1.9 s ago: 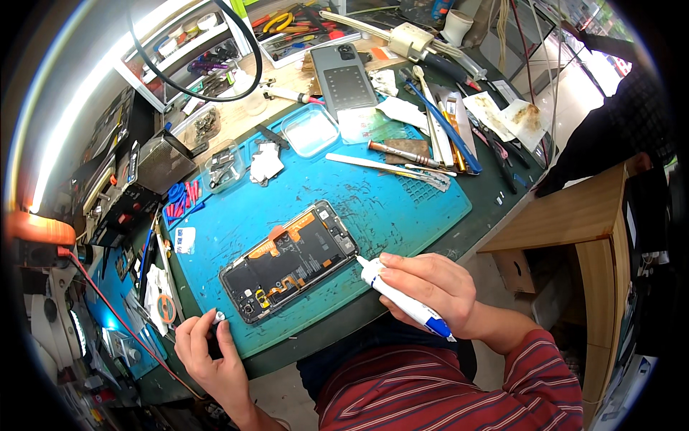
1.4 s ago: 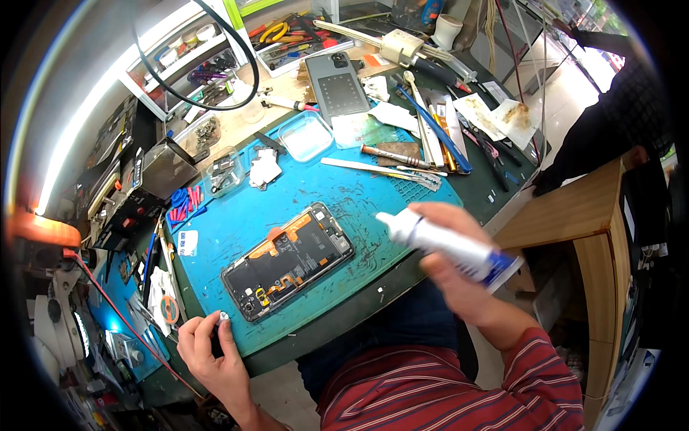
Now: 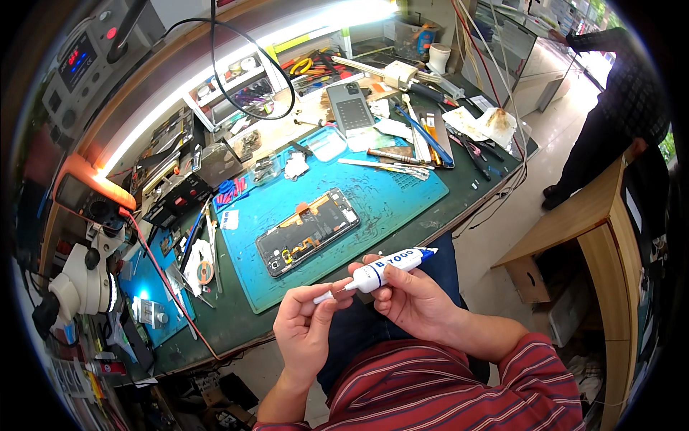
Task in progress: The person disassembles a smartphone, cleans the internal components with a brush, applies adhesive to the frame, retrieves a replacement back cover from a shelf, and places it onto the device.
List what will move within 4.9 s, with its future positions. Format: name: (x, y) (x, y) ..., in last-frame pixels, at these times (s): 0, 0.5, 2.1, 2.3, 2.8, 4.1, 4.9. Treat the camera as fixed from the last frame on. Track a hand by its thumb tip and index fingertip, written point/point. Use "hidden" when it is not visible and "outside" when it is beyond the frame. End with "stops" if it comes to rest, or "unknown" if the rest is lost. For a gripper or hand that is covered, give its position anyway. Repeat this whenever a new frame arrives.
B-7000 glue tube: (390, 268) (389, 269) (414, 284) (414, 286) (425, 179) hidden hidden
small white glue cap: (323, 297) (325, 296) (356, 299) (359, 309) (430, 237) hidden hidden
left hand: (328, 299)/(327, 286) (331, 299)/(328, 286) (356, 299)/(358, 300) (368, 312)/(363, 309) (354, 325)/(350, 319) outside outside
right hand: (389, 263)/(365, 258) (388, 262)/(365, 258) (388, 315)/(379, 279) (390, 311)/(379, 279) (411, 185)/(415, 176) (510, 338)/(517, 341) (509, 318)/(513, 321)

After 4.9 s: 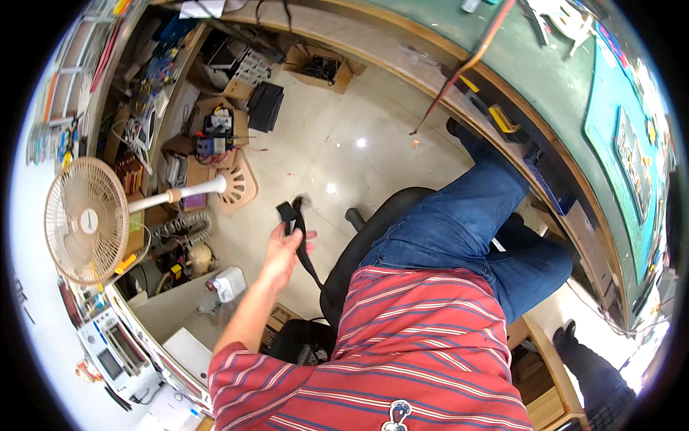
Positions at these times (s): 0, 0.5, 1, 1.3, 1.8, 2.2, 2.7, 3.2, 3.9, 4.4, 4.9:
left hand: (297, 232)/(293, 222) (358, 231)/(361, 198) (464, 271)/(462, 247) (468, 255)/(462, 249) (454, 259)/(449, 263) (435, 274)/(428, 277) (425, 293)/(421, 275) (398, 226)/(412, 201) (435, 245)/(441, 226) (525, 267)/(514, 245) (578, 322)/(572, 319)
right hand: (480, 341)/(475, 345) (527, 342)/(522, 337) (489, 268)/(477, 265) (480, 280)/(467, 279) (477, 285)/(462, 282) (456, 294)/(441, 293) (441, 305)/(437, 302) (617, 291)/(636, 281) (586, 330)/(587, 325) (499, 416)/(492, 410) (541, 423)/(543, 418)

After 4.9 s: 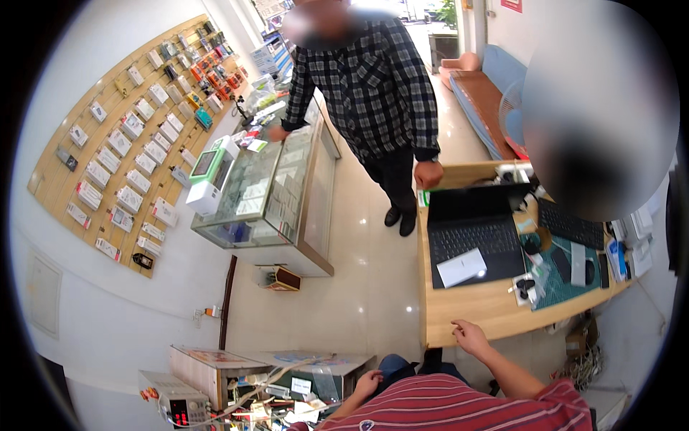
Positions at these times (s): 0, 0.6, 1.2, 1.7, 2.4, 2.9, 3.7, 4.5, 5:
left hand: (376, 376)/(379, 373) (332, 295)/(332, 293) (304, 167)/(305, 163) (317, 111)/(318, 109) (305, 59)/(309, 61) (308, 52)/(308, 56) (314, 42)/(314, 46) (320, 59)/(319, 61) (316, 45)/(314, 50)
right hand: (455, 331)/(453, 323) (353, 234)/(354, 231) (332, 136)/(327, 135) (332, 88)/(331, 89) (319, 63)/(319, 66) (298, 61)/(296, 63) (296, 62)/(291, 62) (284, 61)/(278, 61) (284, 63)/(275, 61)

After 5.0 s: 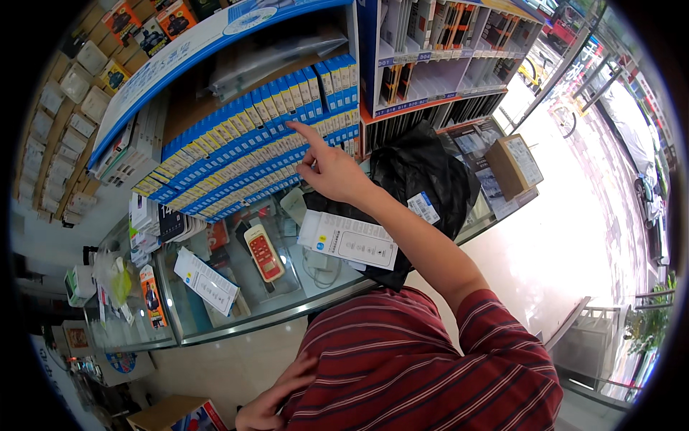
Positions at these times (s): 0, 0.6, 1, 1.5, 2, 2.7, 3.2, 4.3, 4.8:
left hand: (298, 419)/(317, 379) outside (239, 353)/(229, 331) (255, 330)/(260, 315) (256, 330)/(261, 316) (256, 330)/(263, 316) stops
right hand: (301, 171)/(294, 122) (296, 197)/(314, 151) (331, 184)/(358, 141) (324, 176)/(352, 131) (292, 194)/(314, 148) (293, 198)/(311, 150) (304, 188)/(322, 140) (278, 203)/(290, 152) (265, 211)/(272, 160)

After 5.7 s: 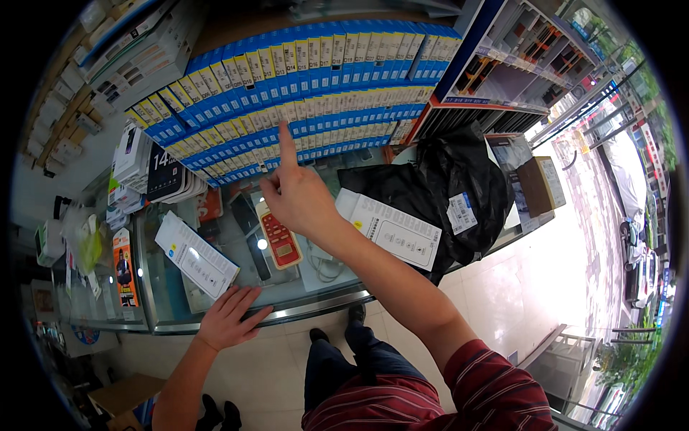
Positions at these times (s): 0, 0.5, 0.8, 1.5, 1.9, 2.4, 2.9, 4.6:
white and blue screen protector box: hidden hidden hidden (263, 118) (269, 129) (338, 283) (353, 345) (343, 273)
left hand: (255, 326)/(270, 308) (257, 325)/(272, 307) (257, 325)/(272, 307) (260, 322)/(274, 304) (266, 319)/(279, 302) (263, 309)/(257, 282) (294, 346)/(308, 334) (289, 273)/(300, 271)
right hand: (268, 185)/(293, 126) (259, 188)/(274, 129) (252, 192)/(265, 133) (272, 136)/(269, 113) (263, 142)/(286, 127) (371, 315)/(373, 308) (387, 336)/(391, 319) (391, 252)/(400, 230)

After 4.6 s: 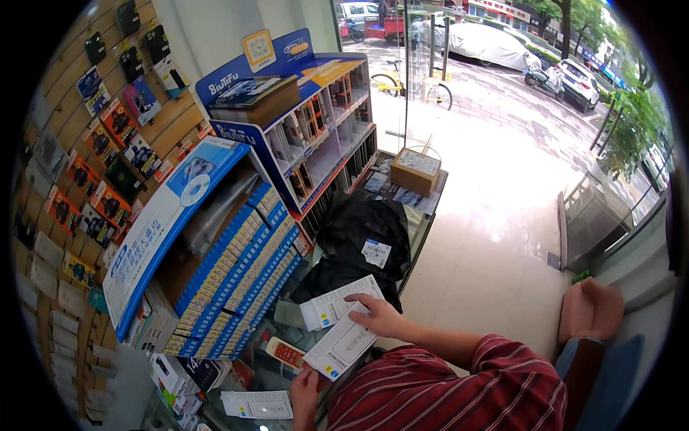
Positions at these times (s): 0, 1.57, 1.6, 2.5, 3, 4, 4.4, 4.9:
white and blue screen protector box: (341, 346) (316, 344) (315, 342) (302, 364) (307, 370) outside hidden hidden
screen protector in white sleeve: hidden hidden hidden hidden (298, 402) outside outside hidden
left hand: (316, 371)/(321, 365) (298, 360)/(291, 349) (301, 361)/(294, 350) (317, 369)/(299, 360) (292, 415)/(289, 412) outside outside unknown
right hand: (351, 314)/(347, 298) (346, 299)/(333, 279) (346, 308)/(329, 278) (341, 317)/(317, 295) (336, 332)/(320, 313) outside unknown

